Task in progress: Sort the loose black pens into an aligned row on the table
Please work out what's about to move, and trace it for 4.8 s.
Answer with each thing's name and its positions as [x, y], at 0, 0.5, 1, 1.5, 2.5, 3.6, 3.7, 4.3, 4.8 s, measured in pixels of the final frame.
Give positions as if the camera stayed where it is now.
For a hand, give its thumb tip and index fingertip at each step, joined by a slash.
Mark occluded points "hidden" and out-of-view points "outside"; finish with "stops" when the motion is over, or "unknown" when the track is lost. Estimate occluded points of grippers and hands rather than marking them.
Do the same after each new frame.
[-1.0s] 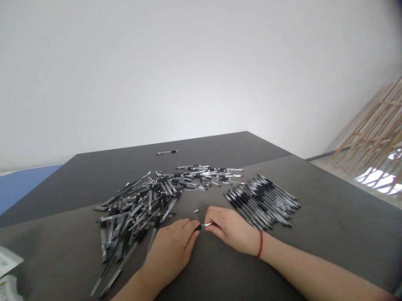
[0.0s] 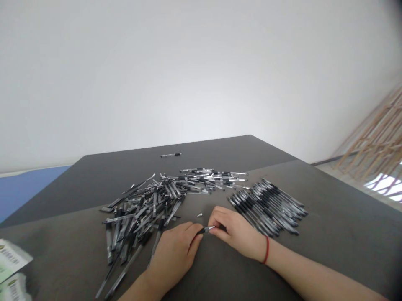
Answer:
silver cone pen tip: [212, 227] [217, 221] [214, 220] [211, 219] [211, 219] [211, 219] [211, 219] hidden hidden
silver cone pen tip: hidden hidden hidden hidden hidden hidden [210, 209] [209, 224] [210, 223]
right hand: [210, 230]/[213, 233] [218, 224]/[219, 224] [216, 224]/[214, 223] [176, 196]/[175, 198] [155, 203]/[153, 202] [198, 207]/[197, 208] [207, 212]/[207, 213] [210, 224]/[210, 224] [210, 224]/[209, 224]

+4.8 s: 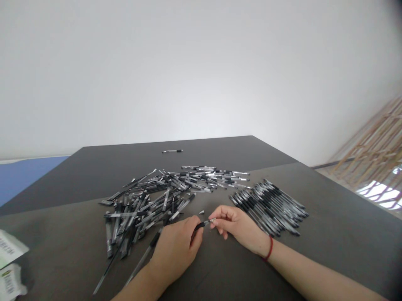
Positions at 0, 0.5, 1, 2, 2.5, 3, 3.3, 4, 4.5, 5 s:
right hand: [212, 221]/[211, 221] [212, 225]/[213, 229] [212, 228]/[215, 232] [212, 230]/[216, 233] [212, 226]/[215, 230] [216, 227]/[215, 225] [213, 223]/[215, 227] [206, 212]/[203, 209] [201, 214]/[202, 213] [206, 208]/[205, 206]

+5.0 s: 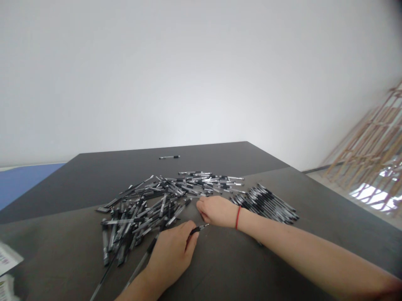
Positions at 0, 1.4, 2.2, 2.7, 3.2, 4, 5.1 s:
clear pen with black grip: [195, 230] [193, 228] [199, 231] [200, 232] [201, 236] [202, 235] [204, 237]
silver cone pen tip: hidden [206, 219] [207, 228] [207, 230] [212, 234] [213, 232] [212, 236]
left hand: [194, 233]/[195, 238] [194, 231]/[194, 235] [197, 236]/[199, 238] [197, 237]/[199, 238] [200, 239]/[202, 234] [200, 240]/[202, 233] [201, 242]/[199, 245]
right hand: [203, 213]/[201, 212] [207, 213]/[209, 221] [206, 232]/[207, 233] [206, 232]/[209, 236] [209, 237]/[212, 239] [209, 238]/[211, 237] [181, 210]/[182, 210]

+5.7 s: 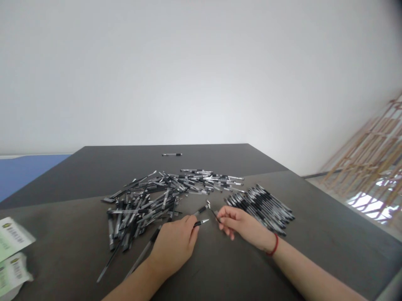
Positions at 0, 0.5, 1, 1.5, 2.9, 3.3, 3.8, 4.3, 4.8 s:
clear pen with black grip: [197, 224] [199, 229] [204, 231] [204, 234] [229, 242] hidden hidden hidden hidden
clear pen cap with black clip: [216, 217] [214, 226] [213, 229] [212, 233] [229, 257] hidden hidden hidden hidden
clear pen barrel with black grip: hidden hidden hidden hidden hidden [238, 172] [238, 172] [231, 164] [219, 166]
left hand: [195, 227]/[195, 229] [197, 231]/[197, 235] [199, 235]/[204, 232] [197, 239]/[203, 236] [162, 236]/[164, 236] [160, 230]/[163, 227] [155, 226]/[159, 217] [185, 240]/[200, 229] [184, 241]/[196, 234]
right hand: [219, 219]/[219, 220] [221, 227]/[219, 229] [218, 232]/[216, 232] [217, 234]/[215, 235] [230, 226]/[228, 225] [232, 219]/[233, 219] [216, 217]/[215, 218] [229, 165]/[230, 161] [217, 170]/[218, 167]

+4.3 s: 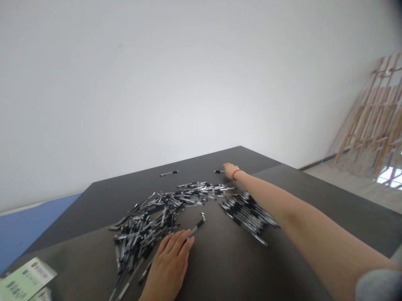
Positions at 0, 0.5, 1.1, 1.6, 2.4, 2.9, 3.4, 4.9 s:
clear pen barrel with black grip: [222, 171] [213, 175] hidden hidden hidden hidden hidden hidden
left hand: [184, 253]/[196, 240] [184, 254]/[195, 245] [185, 253]/[194, 244] [201, 248]/[208, 240] [211, 262]/[216, 253] [212, 265]/[214, 258] [207, 257]/[214, 248] [199, 245]/[205, 248]
right hand: [222, 172]/[222, 168] [213, 179]/[213, 176] [203, 191]/[202, 188] [205, 188]/[202, 186] [178, 219]/[174, 218] [169, 230]/[169, 228] [186, 225]/[185, 223] [198, 223]/[191, 218]

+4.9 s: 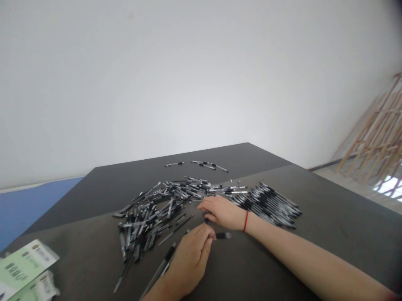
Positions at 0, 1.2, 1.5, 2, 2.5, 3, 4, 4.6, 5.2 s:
clear pen barrel with black grip: hidden [207, 222] [202, 219] [197, 220] stops
clear pen barrel with black grip: [215, 237] [239, 263] [239, 257] [231, 209] [227, 209] hidden hidden hidden hidden
clear pen barrel with black grip: hidden hidden hidden [218, 157] [218, 157] [218, 157] [203, 165] [194, 179] [205, 180]
left hand: [210, 240]/[216, 244] [204, 229]/[202, 236] [197, 225]/[197, 229] [196, 228]/[198, 230] [192, 224]/[194, 228] [157, 181]/[158, 185] [163, 177]/[164, 177] [188, 186]/[188, 185] [185, 208]/[186, 209]
right hand: [207, 217]/[199, 211] [235, 266]/[234, 253] [241, 257]/[241, 256] [237, 210]/[234, 211] [233, 210]/[229, 210] [209, 218]/[207, 213] [204, 168]/[204, 166] [195, 185]/[190, 186] [209, 185]/[201, 184]

